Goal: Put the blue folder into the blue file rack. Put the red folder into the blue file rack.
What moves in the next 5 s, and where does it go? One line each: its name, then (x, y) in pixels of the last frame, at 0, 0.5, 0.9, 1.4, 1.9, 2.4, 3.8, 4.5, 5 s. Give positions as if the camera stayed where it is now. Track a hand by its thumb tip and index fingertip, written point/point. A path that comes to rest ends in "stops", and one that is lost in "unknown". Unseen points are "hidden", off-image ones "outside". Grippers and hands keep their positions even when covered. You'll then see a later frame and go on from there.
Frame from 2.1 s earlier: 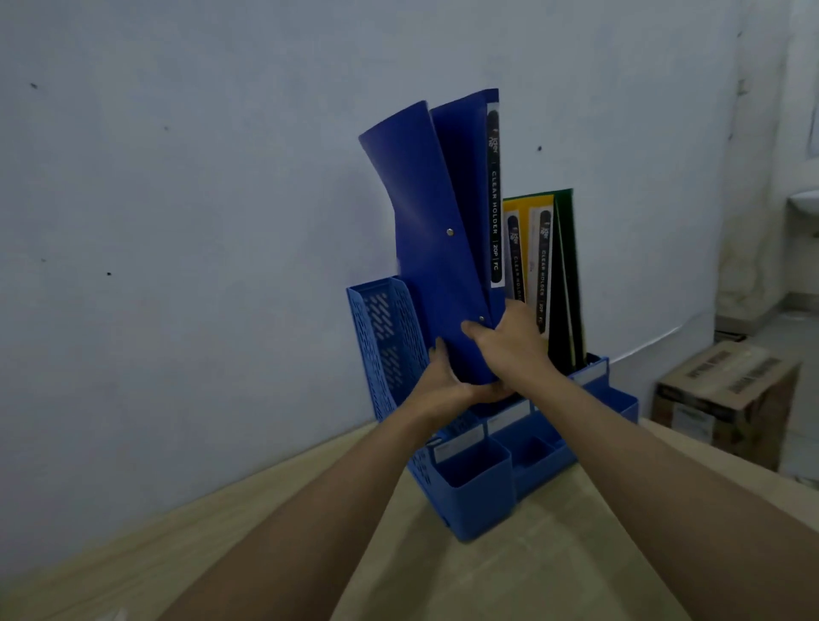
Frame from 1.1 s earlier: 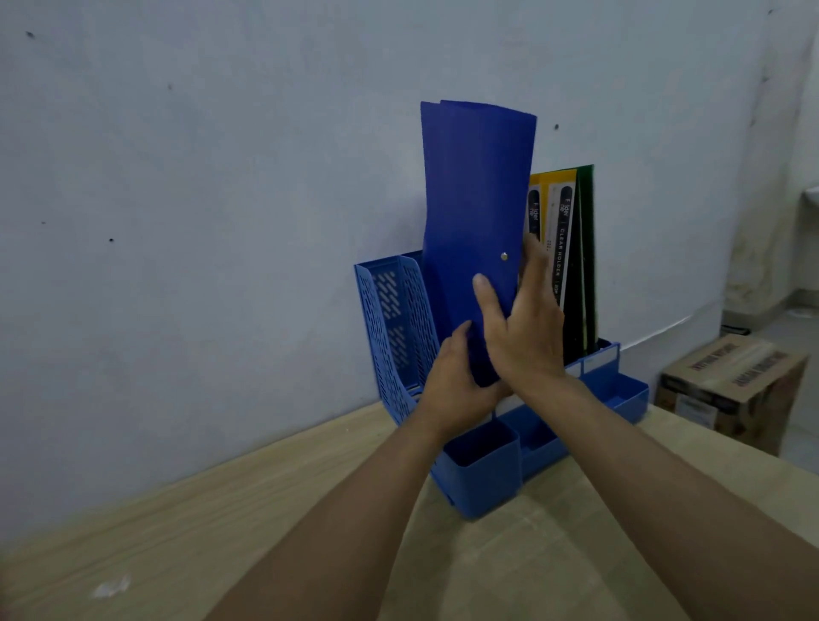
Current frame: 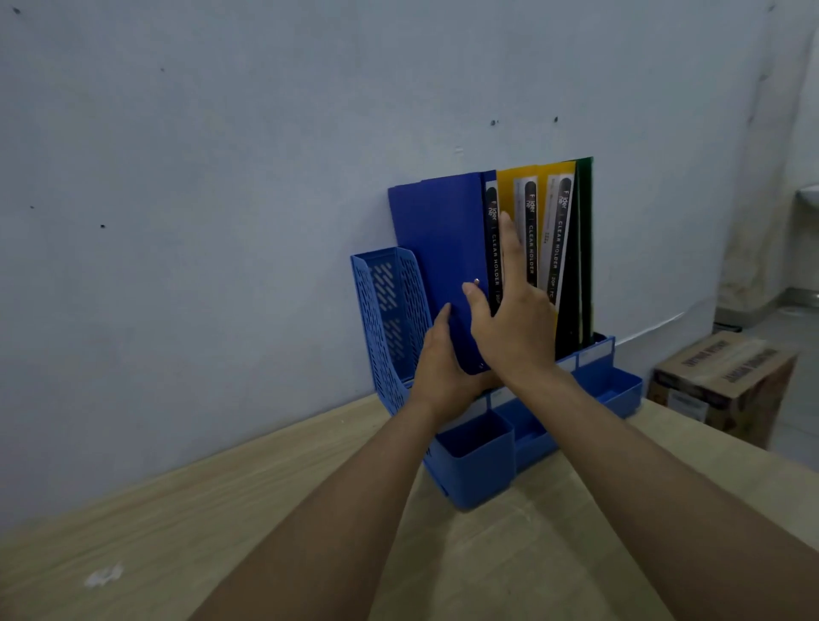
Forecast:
left hand: (509, 375)/(446, 305) (459, 356)/(418, 304) (85, 464)/(81, 471) outside outside outside outside unknown
right hand: (470, 278)/(515, 212) (463, 282)/(498, 214) (207, 405)/(192, 385) outside outside outside outside outside outside

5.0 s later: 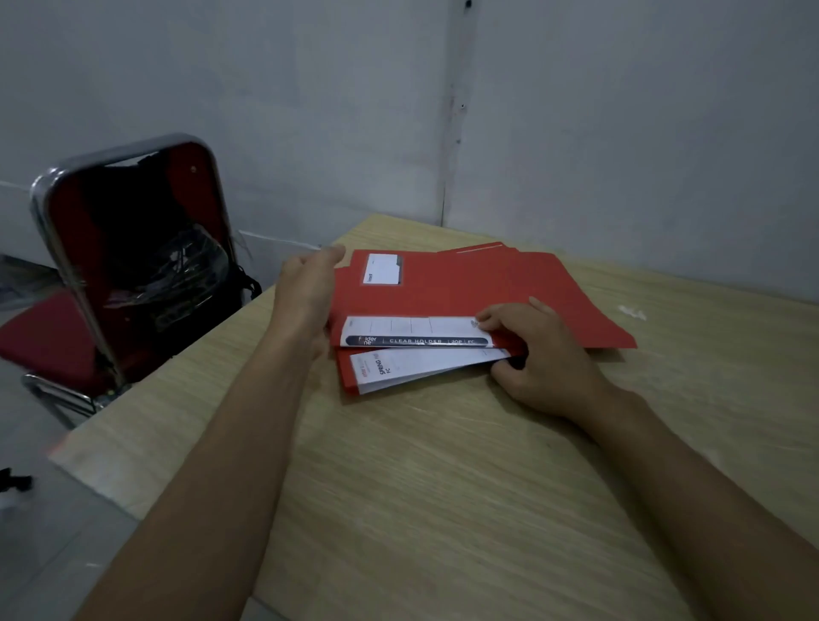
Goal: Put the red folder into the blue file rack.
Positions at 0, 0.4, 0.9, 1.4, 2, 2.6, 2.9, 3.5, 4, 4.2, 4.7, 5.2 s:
stack of red folders: (461, 305) (458, 308) (454, 284) (525, 309) (696, 326) (668, 318) (655, 314) (653, 311) (658, 307) (660, 311) (721, 269) outside
left hand: (339, 247)/(333, 255) (370, 306)/(339, 285) (363, 273)/(345, 300) (419, 290)/(399, 283) (601, 362)/(555, 294) (589, 332)/(568, 284) (564, 338)/(539, 289) (560, 345)/(540, 282) (569, 325)/(551, 265) (570, 323)/(550, 258) (690, 215)/(638, 126) outside
right hand: (498, 364)/(482, 332) (493, 368)/(472, 326) (464, 328)/(445, 301) (519, 362)/(492, 338) (646, 374)/(626, 326) outside (747, 393)/(797, 340) (727, 386)/(791, 348) (664, 366)/(658, 314) (670, 357)/(659, 319) (710, 303)/(695, 284) (792, 239)/(814, 293)

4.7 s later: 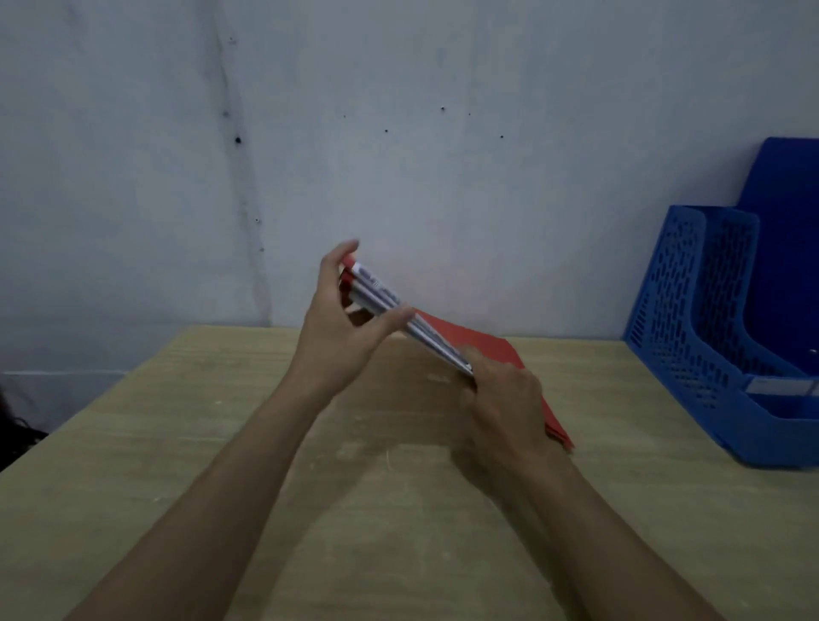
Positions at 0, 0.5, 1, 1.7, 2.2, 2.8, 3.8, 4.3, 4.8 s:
stack of red folders: (454, 346) (500, 284) (558, 283) (740, 118) outside outside outside (766, 245) (772, 247)
left hand: (411, 313)/(363, 247) (554, 226)/(533, 146) (623, 220)/(582, 124) (628, 252)/(632, 268) outside/(804, 233) outside/(727, 286) outside/(741, 311) (774, 374)/(727, 303) (748, 371)/(732, 334)
right hand: (459, 373)/(453, 355) (487, 317)/(507, 356) (549, 292)/(551, 330) (747, 138)/(766, 201) outside outside (818, 237)/outside (750, 290)/(769, 321) (743, 318)/(748, 323)

